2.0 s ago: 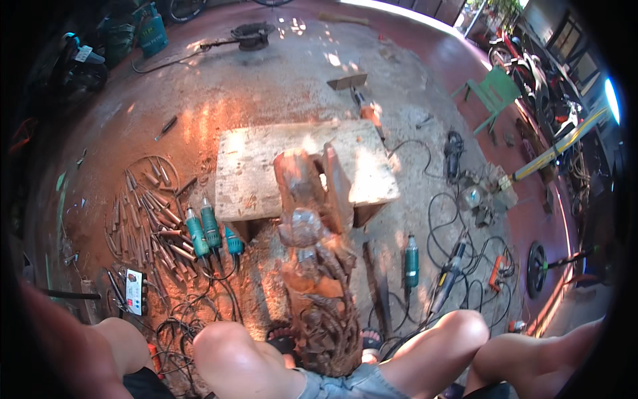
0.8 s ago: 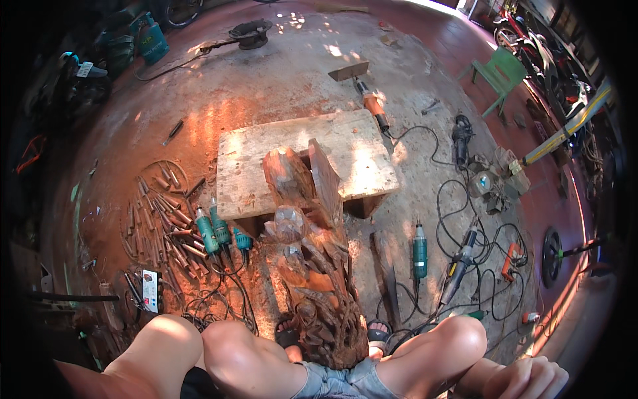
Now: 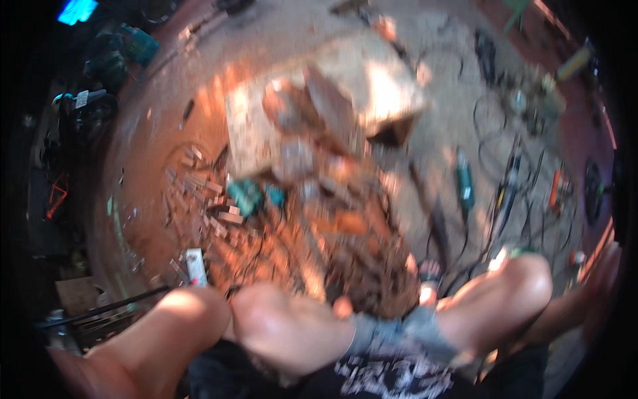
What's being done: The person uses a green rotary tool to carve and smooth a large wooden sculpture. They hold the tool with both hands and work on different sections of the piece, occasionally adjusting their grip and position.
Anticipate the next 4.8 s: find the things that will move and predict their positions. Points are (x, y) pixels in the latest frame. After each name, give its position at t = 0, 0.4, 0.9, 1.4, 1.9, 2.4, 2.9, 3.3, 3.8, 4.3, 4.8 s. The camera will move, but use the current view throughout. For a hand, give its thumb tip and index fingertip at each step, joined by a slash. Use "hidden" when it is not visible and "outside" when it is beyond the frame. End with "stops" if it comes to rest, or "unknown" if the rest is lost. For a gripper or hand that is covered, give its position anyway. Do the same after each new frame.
teal-green rotary carving tool: hidden hidden (499, 287) (502, 284) (502, 287) (549, 167) (464, 327) (451, 328) (430, 302) (412, 290) (424, 290)
left hand: (405, 325)/(473, 306) (411, 308)/(472, 272) (488, 185)/(511, 104) (412, 205)/(442, 194) (410, 222)/(439, 214) (484, 193)/(532, 187) (478, 309)/(487, 303) (465, 298)/(473, 301) (442, 272)/(448, 272) (426, 263)/(429, 259) (437, 267)/(441, 262)

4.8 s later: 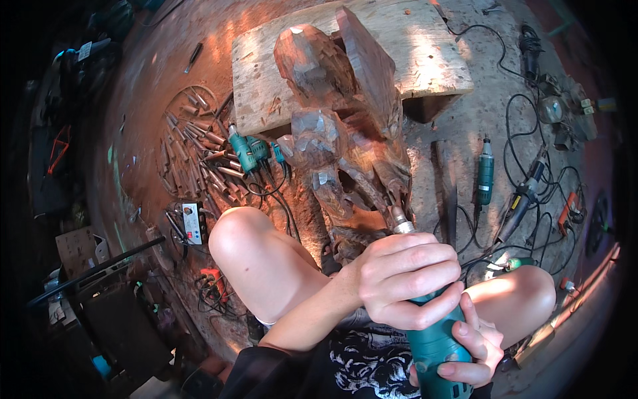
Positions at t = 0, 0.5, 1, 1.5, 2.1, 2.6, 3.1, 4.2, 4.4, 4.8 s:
teal-green rotary carving tool: (432, 314) (442, 315) (442, 313) (430, 318) (431, 344) (415, 321) (421, 314) stops
left hand: (450, 286)/(458, 288) (461, 281)/(469, 287) (460, 282)/(466, 286) (453, 288)/(457, 295) (451, 319)/(451, 317) (424, 307)/(435, 295) (433, 296)/(435, 289) (427, 299)/(439, 286) (423, 302)/(433, 289) (423, 300)/(434, 288)
right hand: (402, 362)/(441, 361) (416, 372)/(472, 361) (415, 368)/(467, 360) (404, 370)/(446, 369) outside/(442, 384) (390, 373)/(423, 375) (394, 378)/(428, 372) (391, 372)/(422, 366) (385, 374)/(413, 371) (380, 377)/(417, 365)

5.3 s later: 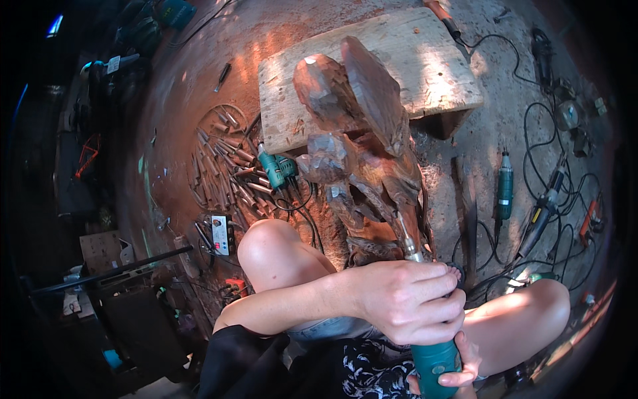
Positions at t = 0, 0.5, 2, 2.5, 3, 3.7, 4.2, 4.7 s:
teal-green rotary carving tool: (432, 337) (454, 347) (521, 347) (451, 364) (467, 345) (476, 331) (475, 327) (462, 331)
left hand: (443, 315)/(450, 305) (451, 335)/(456, 323) (515, 345)/(539, 347) (464, 333)/(480, 332) (478, 314)/(493, 312) (478, 291)/(493, 289) (481, 282)/(496, 287) (474, 292)/(485, 296)
right hand: (409, 370)/(448, 339) (449, 366)/(477, 310) outside/(545, 327) outside/(511, 377) outside/(494, 385) (440, 395)/(507, 371) (448, 388)/(499, 372) (450, 383)/(489, 374)

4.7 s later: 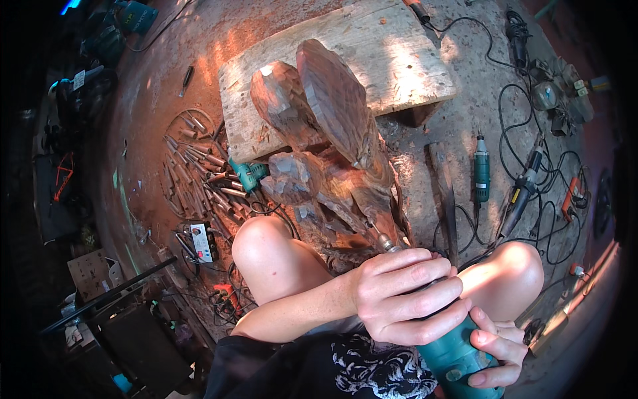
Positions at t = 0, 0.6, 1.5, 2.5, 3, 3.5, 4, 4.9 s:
teal-green rotary carving tool: (445, 329) (443, 329) (442, 327) (431, 344) (441, 353) (418, 359) (451, 352) (450, 337)
left hand: (454, 293)/(464, 300) (451, 298)/(462, 299) (453, 298)/(464, 299) (442, 316)/(456, 301) (452, 326)/(467, 312) (437, 337)/(447, 331) (457, 320)/(472, 317) (455, 289)/(467, 299)
right hand: (439, 375)/(475, 367) (445, 377)/(465, 378) (448, 368)/(460, 373) outside outside outside outside/(477, 395) outside/(478, 375)

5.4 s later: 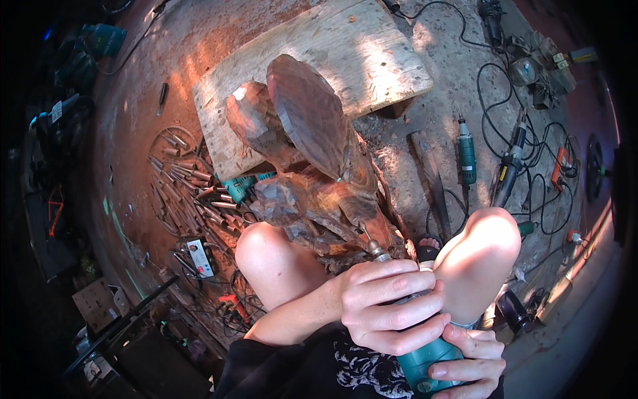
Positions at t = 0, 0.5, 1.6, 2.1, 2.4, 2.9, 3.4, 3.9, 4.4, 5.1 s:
teal-green rotary carving tool: (419, 337) (416, 336) (492, 310) (478, 323) (480, 321) (488, 312) (490, 322) (479, 325) (492, 313) (496, 299)
left hand: (437, 299)/(443, 315) (436, 301)/(441, 314) (484, 272)/(493, 260) (472, 279)/(480, 270) (473, 276)/(479, 267) (475, 268)/(482, 256) (472, 285)/(480, 277) (465, 289)/(475, 279) (471, 279)/(485, 264) (472, 278)/(489, 243)
right hand: (421, 390)/(432, 394) (426, 391)/(432, 393) (491, 391)/(547, 338) (476, 395)/(523, 361) (479, 394)/(523, 357) (478, 386)/(528, 344) (509, 357)/(539, 336) (492, 374)/(526, 356) (501, 358)/(547, 330) (512, 386)/(560, 316)

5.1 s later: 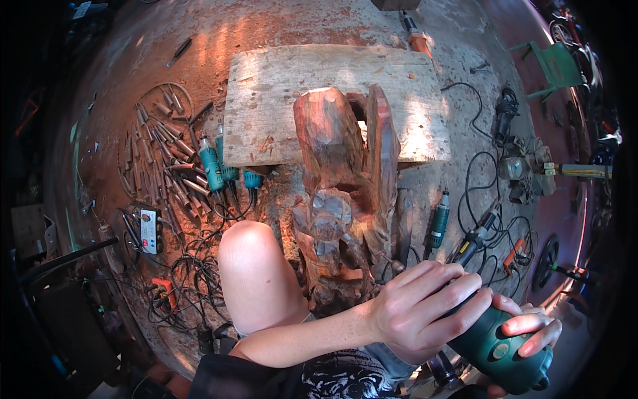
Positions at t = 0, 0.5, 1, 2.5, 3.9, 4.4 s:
teal-green rotary carving tool: (477, 331) (483, 319) (484, 315) (458, 323) stops
left hand: (460, 314)/(485, 288) (468, 305)/(491, 280) (468, 298)/(489, 275) (452, 299)/(471, 290) (444, 298)/(468, 284) (445, 299)/(468, 286)
right hand: outside/(524, 344) (488, 390)/(530, 327) (489, 383)/(530, 321) (462, 378)/(496, 344) (460, 374)/(487, 338) (460, 373)/(490, 338)

